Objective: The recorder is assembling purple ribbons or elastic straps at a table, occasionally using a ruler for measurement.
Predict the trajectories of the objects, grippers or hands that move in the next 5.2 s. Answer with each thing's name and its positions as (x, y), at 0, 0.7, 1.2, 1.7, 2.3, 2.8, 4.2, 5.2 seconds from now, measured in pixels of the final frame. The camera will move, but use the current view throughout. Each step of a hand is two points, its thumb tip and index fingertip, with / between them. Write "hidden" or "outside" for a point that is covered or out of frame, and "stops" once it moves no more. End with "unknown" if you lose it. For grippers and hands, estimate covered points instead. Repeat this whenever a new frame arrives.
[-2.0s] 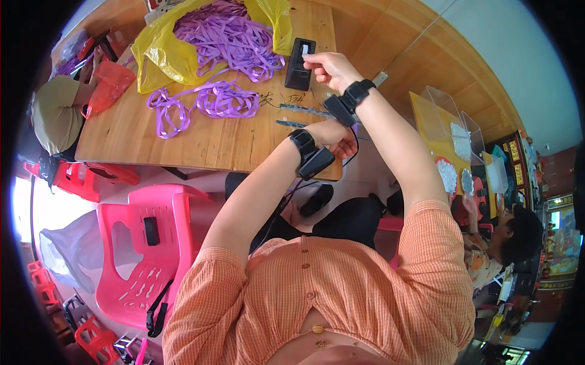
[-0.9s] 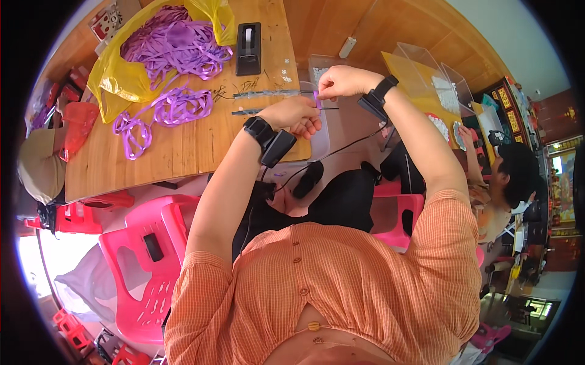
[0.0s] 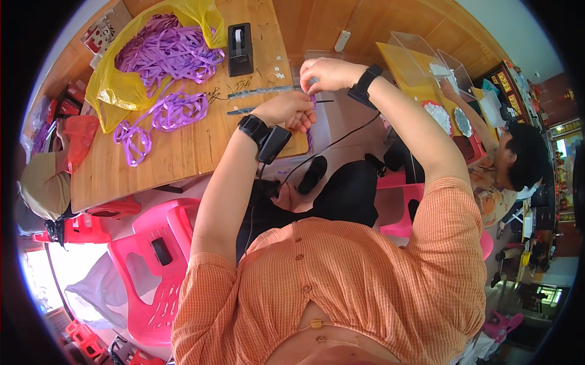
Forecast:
purple ribbon loop: hidden hidden hidden hidden hidden hidden (173, 77) (315, 147)
left hand: (312, 106)/(314, 109) (311, 106)/(311, 110) (309, 106)/(314, 108) (309, 106)/(310, 111) (310, 106)/(312, 110) (309, 105)/(314, 106) (182, 53)/(182, 62) (306, 128)/(305, 128)
right hand: (312, 95)/(310, 89) (333, 83)/(314, 96) (306, 95)/(296, 99) (324, 80)/(303, 94) (314, 88)/(312, 96) (318, 87)/(309, 92) (289, 100)/(294, 63) (319, 138)/(306, 118)

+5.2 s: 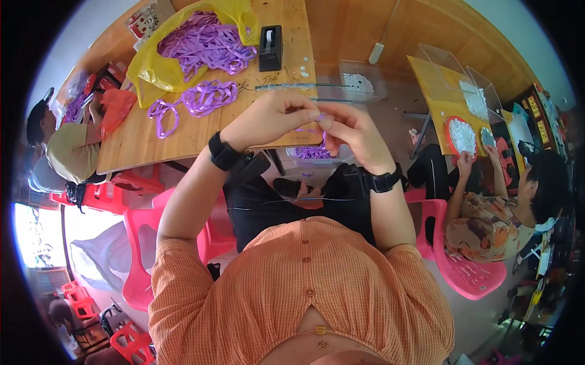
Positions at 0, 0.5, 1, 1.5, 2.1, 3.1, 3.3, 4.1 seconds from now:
purple ribbon loop: (323, 134) (341, 154) (357, 128) (346, 95) (329, 93) (325, 134) stops
left hand: (314, 114)/(315, 116) (350, 130)/(354, 125) (350, 153)/(358, 145) (334, 114)/(336, 113) (324, 96)/(330, 86) (323, 170)/(319, 165) (320, 181)/(315, 179) (326, 169)/(324, 170)
right hand: (325, 125)/(317, 108) (357, 136)/(351, 134) (364, 111)/(360, 105) (347, 85)/(342, 83) (323, 99)/(320, 95) (318, 182)/(317, 190) (319, 176)/(317, 183) (322, 185)/(325, 193)

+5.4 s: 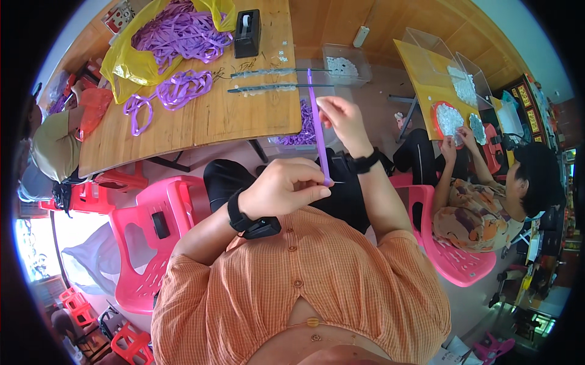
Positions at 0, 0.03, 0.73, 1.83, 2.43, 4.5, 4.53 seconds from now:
purple ribbon loop: (317, 126) (317, 124) (306, 65) (307, 88) (309, 103) (306, 77) (306, 77)
left hand: (325, 194)/(324, 187) (325, 191)/(325, 184) (296, 62)/(294, 57) (308, 72)/(304, 72) (309, 71)/(305, 71) (307, 62)/(302, 62) (307, 62)/(302, 62)
right hand: (316, 104)/(313, 105) (318, 109)/(315, 106) (306, 48)/(303, 46) (298, 102)/(301, 111) (310, 131)/(302, 143) (309, 78)/(307, 67) (308, 78)/(306, 68)

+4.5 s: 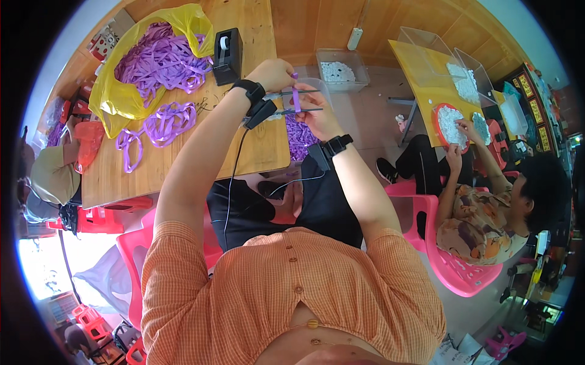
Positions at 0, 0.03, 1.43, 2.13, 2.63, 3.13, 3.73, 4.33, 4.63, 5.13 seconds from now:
piece of clear tape: hidden hidden hidden (228, 48) (220, 44) (231, 71) (285, 87) (297, 100) hidden hidden
left hand: (296, 81)/(291, 80) (296, 81)/(292, 80) (296, 102)/(296, 118) (301, 115)/(302, 124) (304, 117)/(306, 126) (305, 109)/(306, 124) (302, 117)/(301, 123) stops
right hand: (299, 99)/(297, 87) (298, 99)/(295, 88) (303, 115)/(297, 124) (230, 53)/(236, 57) (220, 50)/(227, 53) (232, 73)/(237, 77) (283, 86)/(294, 88) (303, 101)/(321, 92) (302, 103)/(300, 95) (301, 104)/(298, 107)

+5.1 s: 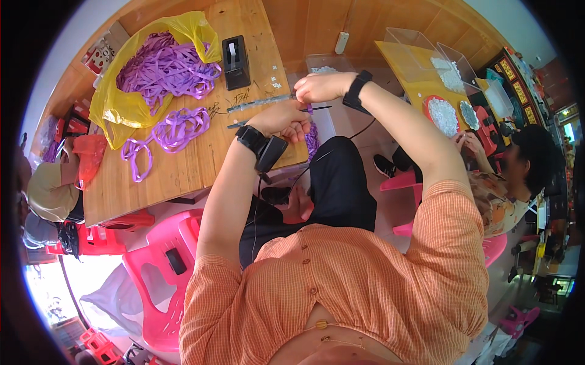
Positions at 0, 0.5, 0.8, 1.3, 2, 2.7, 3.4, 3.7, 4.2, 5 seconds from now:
purple ribbon loop: hidden hidden hidden hidden hidden hidden hidden (169, 111) (269, 116) (311, 104)
small bunch of purple ribbons: (179, 128) (179, 128) (179, 128) (179, 128) (179, 128) (179, 128) (179, 128) (179, 128) (214, 157) (208, 119)
left hand: (309, 117)/(309, 117) (304, 117)/(306, 120) (304, 117)/(309, 118) (303, 117)/(310, 117) (303, 118)/(306, 119) (301, 117)/(306, 118) (191, 113)/(186, 115) (167, 109)/(161, 113) (249, 97)/(251, 85) (177, 135)/(172, 134)
right hand: (307, 104)/(303, 107) (317, 95)/(304, 104) (304, 104)/(296, 109) (316, 91)/(298, 101) (310, 96)/(308, 102) (305, 93)/(293, 100) (325, 111)/(325, 104) (330, 113)/(328, 107) (269, 122)/(269, 99) (374, 90)/(349, 91)

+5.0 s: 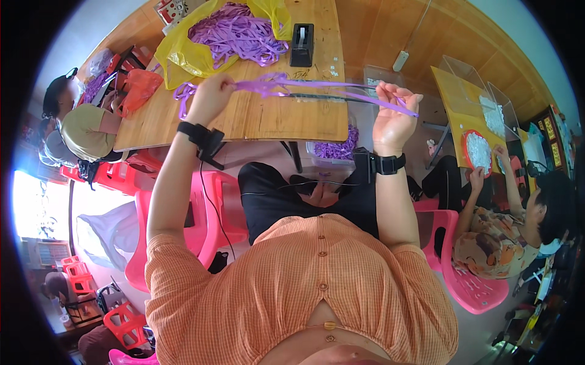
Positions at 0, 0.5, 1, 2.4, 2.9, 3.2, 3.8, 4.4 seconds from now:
purple ribbon loop: (361, 93) (319, 110) (352, 115) (367, 91) (353, 92) (352, 108) (350, 127) (350, 139)
small bunch of purple ribbons: (265, 86) (249, 76) (224, 89) stops
left hand: (234, 89)/(230, 87) (232, 28)/(236, 37) (224, 29)/(222, 21) (324, 168)/(322, 176) (351, 96)/(354, 85) (351, 98)/(355, 87) (356, 181)/(364, 173) (347, 175)/(343, 176)
right hand: (418, 94)/(396, 90) (331, 104)/(330, 105) (379, 96)/(382, 89) (376, 88)/(368, 80) (350, 93)/(344, 92) (346, 118)/(342, 123) (336, 175)/(333, 183) (346, 184)/(342, 187)

